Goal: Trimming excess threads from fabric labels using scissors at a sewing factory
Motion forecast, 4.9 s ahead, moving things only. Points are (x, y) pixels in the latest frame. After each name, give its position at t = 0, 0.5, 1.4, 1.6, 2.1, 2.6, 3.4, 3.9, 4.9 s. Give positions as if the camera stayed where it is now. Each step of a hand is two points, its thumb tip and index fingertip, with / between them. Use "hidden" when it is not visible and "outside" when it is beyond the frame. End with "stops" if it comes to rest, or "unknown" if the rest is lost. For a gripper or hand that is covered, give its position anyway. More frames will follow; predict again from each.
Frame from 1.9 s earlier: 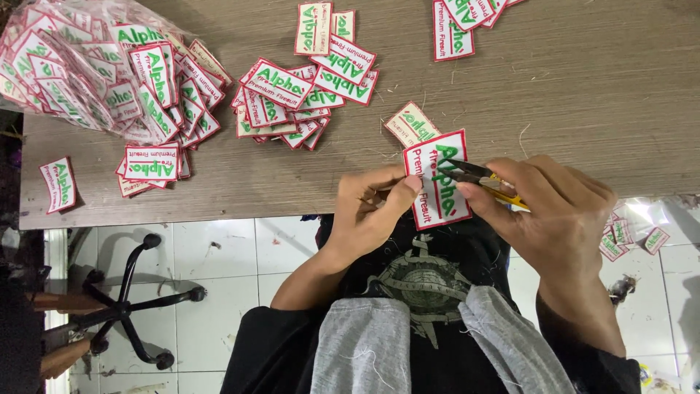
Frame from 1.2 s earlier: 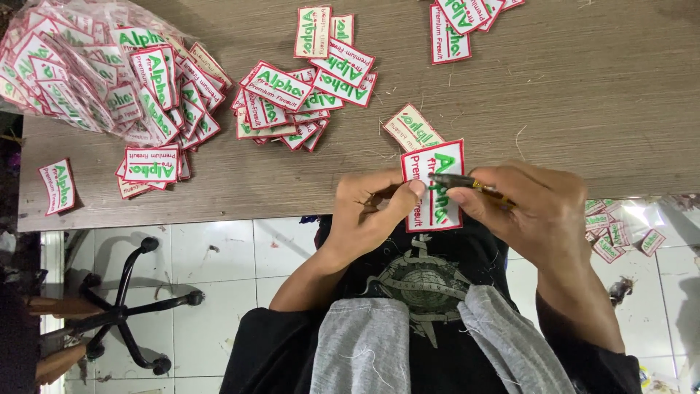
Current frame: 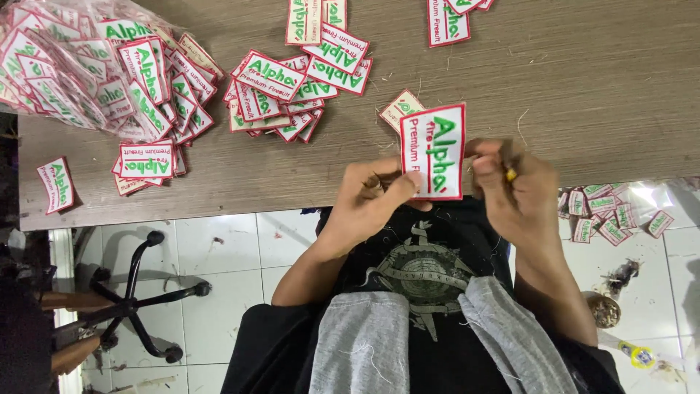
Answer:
yellow-handled thread snips: (509, 167) (501, 165) (479, 56) (487, 14) outside (441, 32) (471, 35) (450, 28) (423, 32)
red-bordered Alpha fabric label: (433, 153) (435, 148) (420, 77) (430, 54) outside stops
red-bordered Alpha fabric label: (401, 112) (401, 112) (401, 112) (401, 112) (415, 108) (393, 21) (416, 36) (398, 33) outside
left hand: (425, 172)/(437, 182) (404, 163)/(429, 164) (391, 60)/(390, 63) (390, 31)/(392, 47) (403, 99)/(404, 95) (377, 26)/(380, 28) outside (387, 43)/(393, 42) (392, 34)/(391, 8)
right hand: (474, 154)/(461, 160) (460, 171)/(463, 176) (458, 61)/(465, 69) (466, 19)/(471, 35) outside (411, 33)/(419, 27) (434, 40)/(442, 52) (429, 34)/(428, 35) (396, 42)/(389, 17)

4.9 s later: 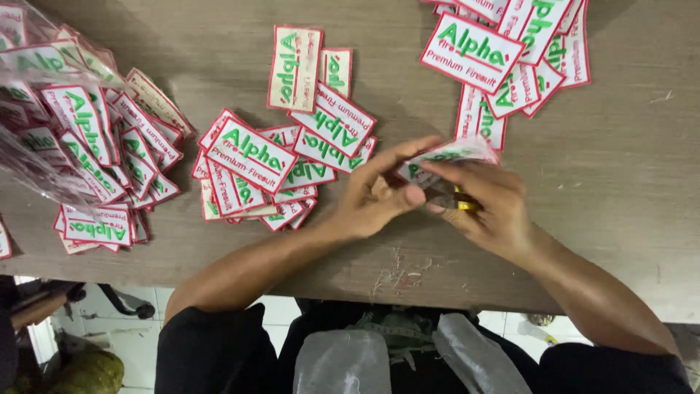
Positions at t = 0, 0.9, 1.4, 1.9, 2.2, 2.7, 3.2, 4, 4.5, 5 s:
yellow-handled thread snips: (457, 200) (486, 167) (482, 162) (466, 163) (476, 169) (482, 174) (463, 169) (460, 170) (470, 162) (474, 166)
red-bordered Alpha fabric label: (446, 159) (426, 178) (423, 173) (416, 180) (411, 173) (413, 177) (427, 176) (433, 185) (436, 166) (442, 172)
left hand: (419, 189)/(423, 142) (416, 148)/(420, 140) (424, 153)/(426, 147) (420, 163)/(428, 163) (413, 157)/(424, 155) (412, 159)/(415, 137) (415, 160)/(420, 150) (415, 166)/(425, 156) (410, 159)/(417, 142) (414, 169)/(421, 155)
right hand: (422, 198)/(419, 161) (454, 160)/(456, 171) (468, 167)/(462, 146) (449, 167)/(469, 160) (461, 172)/(481, 156) (462, 180)/(484, 161) (440, 172)/(471, 166) (441, 173)/(473, 175) (449, 168)/(477, 154) (448, 162)/(481, 148)

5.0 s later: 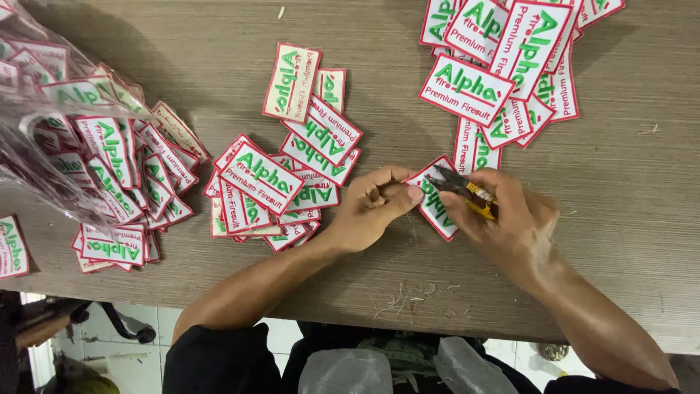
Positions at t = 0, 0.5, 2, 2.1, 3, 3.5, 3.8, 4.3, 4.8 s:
yellow-handled thread snips: (468, 193) (461, 195) (468, 194) (473, 196) (486, 183) (475, 196) (473, 197) (476, 202) (517, 180)
red-bordered Alpha fabric label: (440, 198) (438, 199) (442, 197) (445, 201) (440, 202) (425, 214) (423, 218) (423, 224) (439, 205)
left hand: (414, 195)/(420, 181) (420, 189)/(425, 178) (423, 200)/(431, 181) (428, 199)/(428, 181) (413, 189)/(422, 182) (416, 190)/(426, 183) (417, 191)/(428, 187) (420, 199)/(432, 191) (415, 191)/(420, 173)
right hand: (444, 189)/(474, 176) (446, 197)/(473, 188) (446, 196)/(482, 190) (452, 196)/(477, 182) (456, 195)/(480, 174) (452, 199)/(476, 185) (452, 200)/(478, 192) (454, 202)/(482, 205) (504, 193)/(508, 164)

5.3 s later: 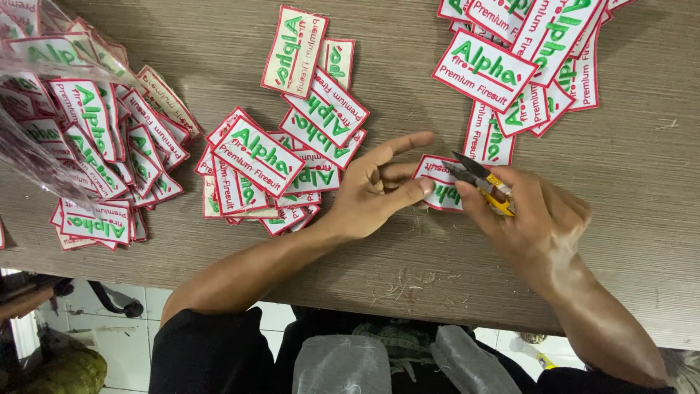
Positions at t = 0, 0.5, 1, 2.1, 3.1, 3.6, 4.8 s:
yellow-handled thread snips: (485, 184) (483, 199) (480, 201) (489, 199) (518, 174) (493, 187) (491, 210)
red-bordered Alpha fabric label: (446, 184) (440, 189) (441, 200) (441, 206) (448, 221) (441, 222) (439, 184)
left hand: (429, 186)/(429, 139) (426, 177)/(433, 165) (425, 179)/(437, 167) (436, 203)/(438, 172) (437, 202)/(443, 188) (449, 202)/(452, 178) (409, 188)/(420, 186)
right hand: (463, 182)/(496, 174) (464, 197)/(489, 195) (460, 204)/(490, 202) (461, 197)/(469, 199) (489, 157)/(477, 161) (460, 184)/(458, 188) (473, 219)/(493, 201)

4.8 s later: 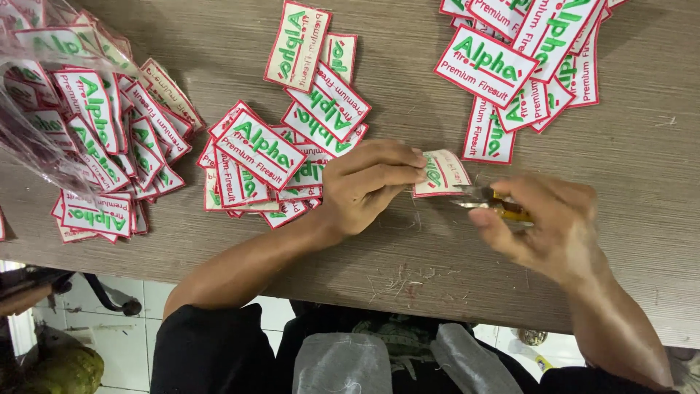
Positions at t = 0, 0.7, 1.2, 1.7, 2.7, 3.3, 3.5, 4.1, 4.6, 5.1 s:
yellow-handled thread snips: (492, 202) (484, 204) (510, 194) (504, 195) (500, 172) (496, 179) (485, 176) (490, 185) (486, 183) (480, 205)
red-bordered Alpha fabric label: (441, 174) (444, 176) (450, 185) (442, 216) (432, 185) (415, 161) (418, 165) (420, 171) (419, 162) (424, 177)
left hand: (412, 178)/(423, 176) (413, 178)/(424, 184) (420, 179)/(426, 185) (390, 153)/(426, 133) (421, 161)/(430, 147) (413, 165)/(416, 159) (422, 166)/(423, 178) (425, 169)/(396, 189) (422, 166)/(428, 173) (434, 185)/(430, 187)
right hand: (474, 211)/(494, 194) (463, 201)/(493, 203) (472, 210)/(507, 179) (472, 193)/(473, 201) (468, 174)/(459, 191) (479, 185)/(494, 159) (464, 176)/(494, 165) (465, 186)/(488, 175) (462, 180)/(496, 175) (456, 214)/(485, 195)

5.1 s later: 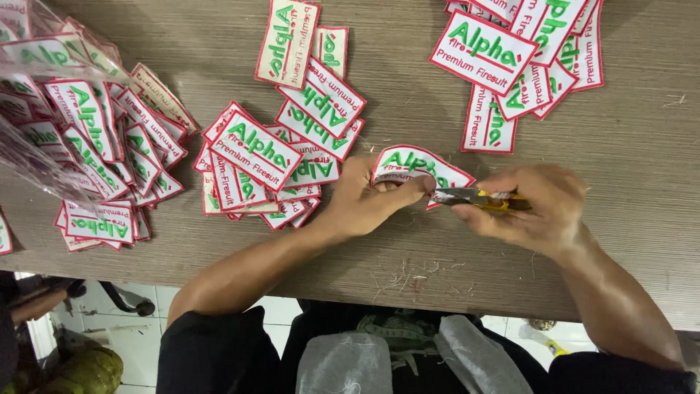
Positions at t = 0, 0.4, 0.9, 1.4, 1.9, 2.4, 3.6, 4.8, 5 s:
yellow-handled thread snips: (481, 198) (473, 182) (483, 168) (479, 171) (478, 171) (474, 174) (475, 180) (515, 165) (491, 173)
red-bordered Alpha fabric label: (422, 173) (414, 158) (413, 153) (413, 158) (414, 157) (416, 158) (409, 152) (410, 154) (411, 146)
left hand: (433, 181)/(429, 183) (422, 168)/(413, 176) (421, 161)/(422, 162) (426, 166)/(410, 177) (427, 166)/(419, 169) (429, 168)/(424, 168) (421, 156)/(422, 163) (422, 167)/(417, 165) (426, 160)/(401, 175)
right hand: (457, 208)/(486, 188) (453, 193)/(477, 171) (461, 168)/(486, 155) (456, 168)/(483, 157) (462, 173)/(488, 174) (458, 178)/(486, 174) (456, 183)/(480, 176) (493, 171)/(489, 154) (472, 176)/(490, 158)

